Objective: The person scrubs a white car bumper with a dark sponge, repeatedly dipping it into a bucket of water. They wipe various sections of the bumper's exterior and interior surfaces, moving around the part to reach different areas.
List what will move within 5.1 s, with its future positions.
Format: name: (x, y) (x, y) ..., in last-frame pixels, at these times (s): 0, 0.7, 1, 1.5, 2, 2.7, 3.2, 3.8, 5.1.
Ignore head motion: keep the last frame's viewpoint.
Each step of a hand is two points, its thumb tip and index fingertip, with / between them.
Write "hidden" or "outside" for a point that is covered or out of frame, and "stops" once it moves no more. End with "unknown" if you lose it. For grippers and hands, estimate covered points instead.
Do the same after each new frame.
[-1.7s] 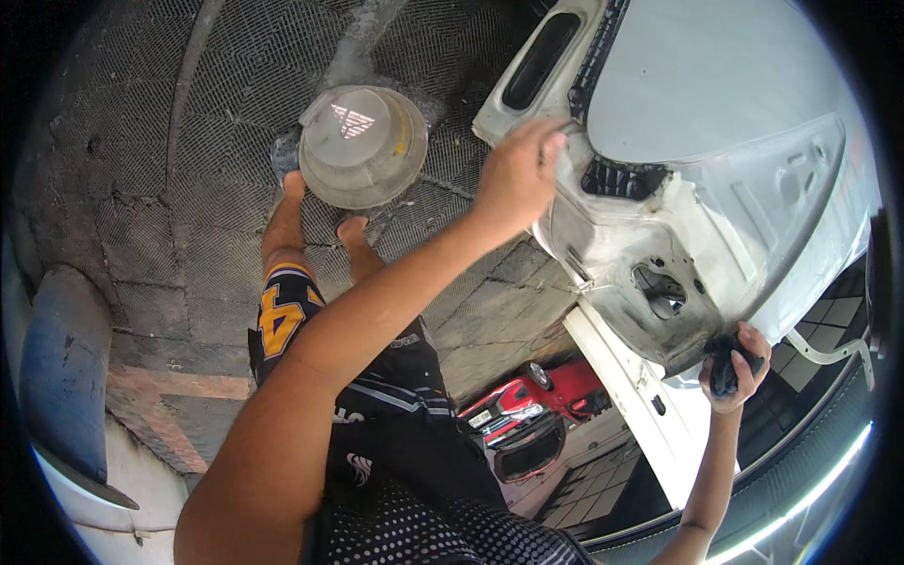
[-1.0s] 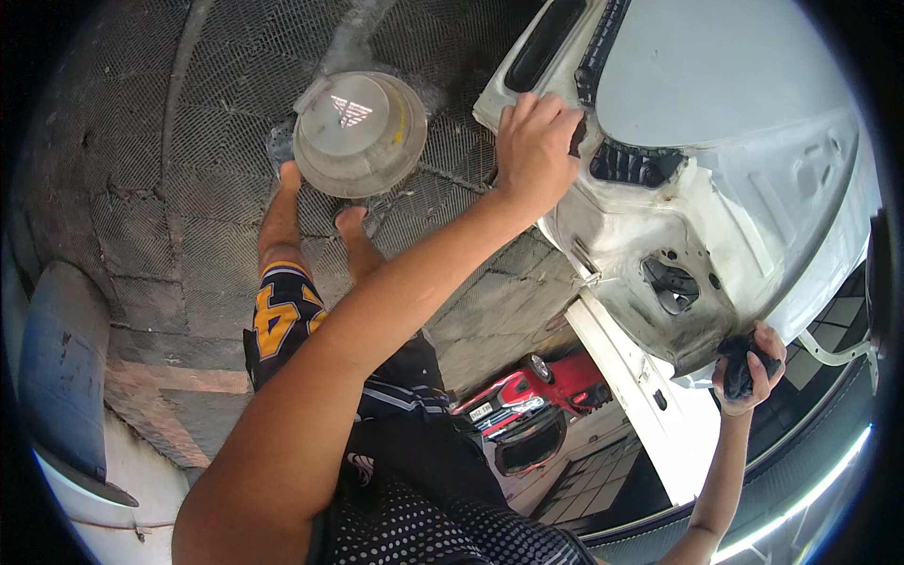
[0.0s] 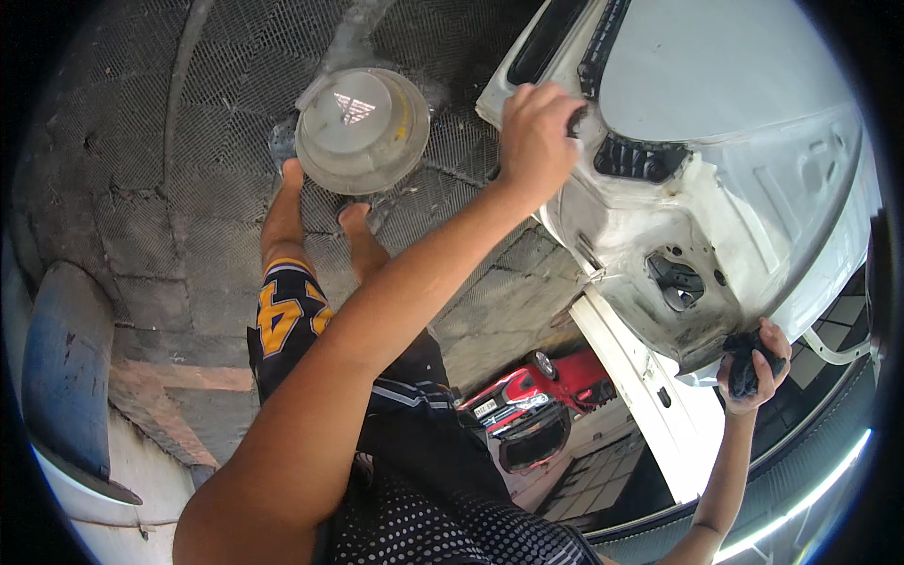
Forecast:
black sandpaper scrubbing pad: (575, 121) (595, 150) (588, 146) (563, 135) (563, 110) (562, 86) (349, 138) (328, 142) (392, 182)
dark blue sponge cloth: (750, 363) (751, 362) (752, 357) (750, 355) (619, 164) (656, 87) (454, 207) (363, 106) (388, 171)
translucent plastic bucket: (362, 130) (362, 130) (362, 130) (362, 130) (362, 130) (362, 130) (362, 130) (353, 119) (416, 188)
left hand: (564, 127)/(582, 105) (570, 153)/(596, 122) (563, 149)/(594, 119) (562, 130)/(566, 107) (576, 104)/(570, 77) (568, 92)/(559, 59) (356, 145)/(342, 121) (328, 152)/(334, 124) (385, 183)/(394, 169)
right hand: (732, 348)/(760, 356) (734, 347)/(761, 352) (738, 342)/(762, 345) (718, 345)/(764, 338) (615, 176)/(628, 165) (644, 86)/(672, 94) (430, 216)/(460, 189) (364, 120)/(372, 96) (380, 165)/(383, 163)

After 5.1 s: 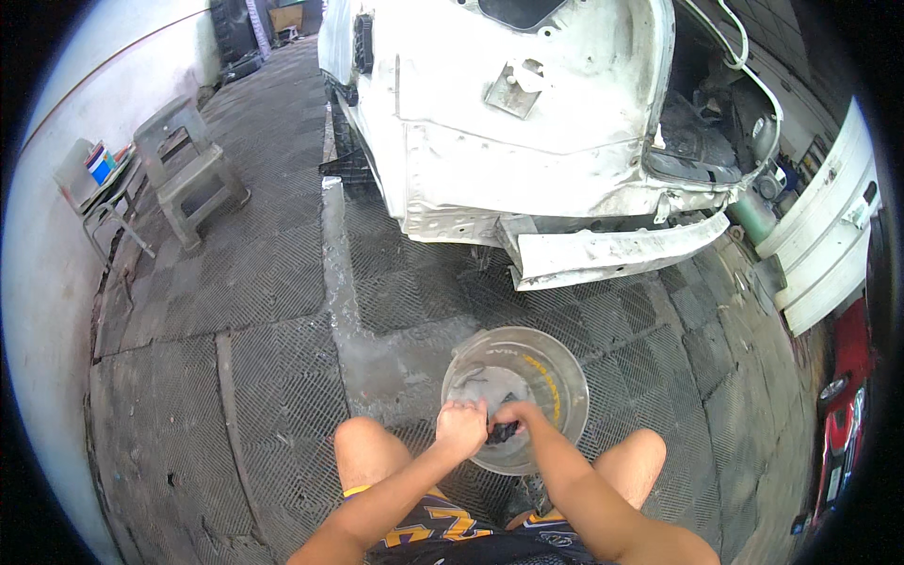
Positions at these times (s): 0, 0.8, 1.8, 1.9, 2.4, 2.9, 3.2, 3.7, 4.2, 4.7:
black sandpaper scrubbing pad: (486, 415) (495, 429) (511, 440) (505, 440) (513, 389) (580, 139) (553, 79) (563, 95) (581, 104) (558, 94)
dark blue sponge cloth: (503, 429) (525, 413) (522, 444) (521, 447) (559, 379) (578, 364) (568, 394) (589, 364) (585, 368) (580, 369)
translucent plastic bucket: (514, 398) (552, 406) (616, 401) (615, 404) (630, 409) stops
left hand: (478, 420)/(477, 403) (491, 439)/(491, 418) (508, 447)/(503, 434) (503, 445)/(499, 433) (524, 388)/(517, 381) (590, 159)/(565, 136) (581, 105)/(552, 74) (586, 120)/(564, 87) (603, 119)/(580, 91) (584, 102)/(555, 86)
right hand: (487, 428)/(494, 428) (520, 423)/(520, 412) (522, 450)/(517, 445) (521, 454)/(516, 448) (548, 377)/(538, 371) (570, 371)/(569, 353) (567, 405)/(562, 387) (582, 374)/(584, 355) (579, 376)/(579, 359) (577, 376)/(578, 362)

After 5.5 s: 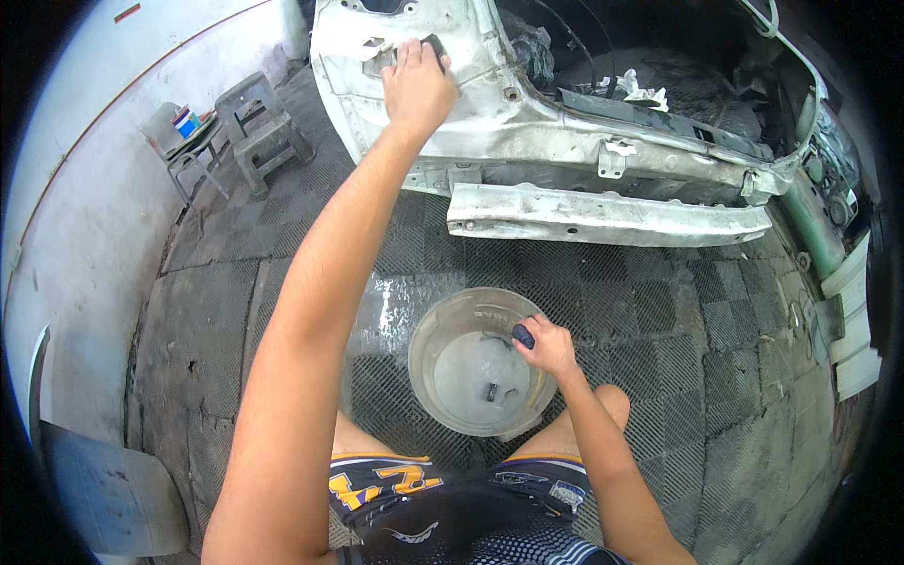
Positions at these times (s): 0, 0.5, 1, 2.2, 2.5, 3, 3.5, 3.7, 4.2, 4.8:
black sandpaper scrubbing pad: (427, 51) (446, 81) (466, 315) (429, 58) (440, 63) (424, 64) (461, 318) (474, 312) (448, 303) (448, 154)
dark blue sponge cloth: (524, 336) (526, 337) (546, 383) (471, 113) (439, 36) (485, 264) (502, 393) (501, 385) (498, 359) (571, 284)
left hand: (450, 59)/(429, 46) (452, 111)/(444, 83) (465, 316)/(460, 293) (458, 65)/(452, 46) (473, 75)/(459, 54) (452, 82)/(445, 55) (465, 320)/(457, 305) (471, 319)/(463, 305) (448, 303)/(444, 288) (446, 161)/(445, 144)
right hand: (517, 342)/(522, 325) (522, 344)/(528, 328) (546, 392)/(544, 388) (409, 12)/(421, 4) (431, 30)/(433, 23) (422, 31)/(414, 12) (491, 395)/(503, 384) (495, 406)/(506, 390) (485, 345)/(492, 341) (552, 275)/(568, 276)

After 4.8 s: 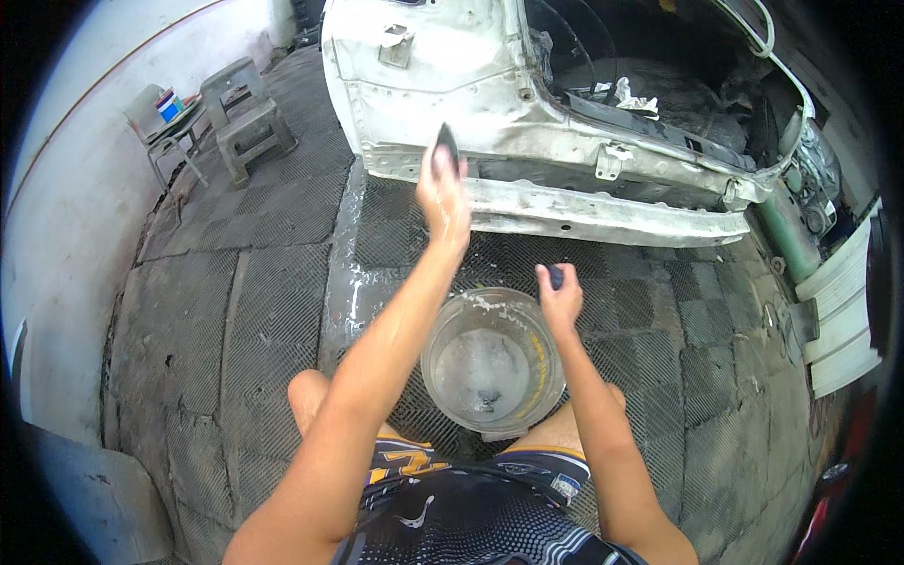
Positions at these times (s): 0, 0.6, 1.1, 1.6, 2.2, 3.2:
black sandpaper scrubbing pad: (446, 145) (410, 74) (422, 89) (397, 191) hidden (540, 142)
dark blue sponge cloth: (555, 277) (547, 296) (549, 299) (548, 299) (538, 297) (539, 296)
left hand: (446, 153)/(443, 136) (442, 93)/(415, 66) (441, 104)/(427, 69) (401, 199)/(396, 181) (473, 372)/(466, 373) (527, 180)/(548, 148)
right hand: (537, 267)/(552, 269) (538, 294)/(552, 295) (542, 294)/(555, 297) (541, 294)/(554, 297) (530, 291)/(543, 292) (531, 294)/(545, 296)

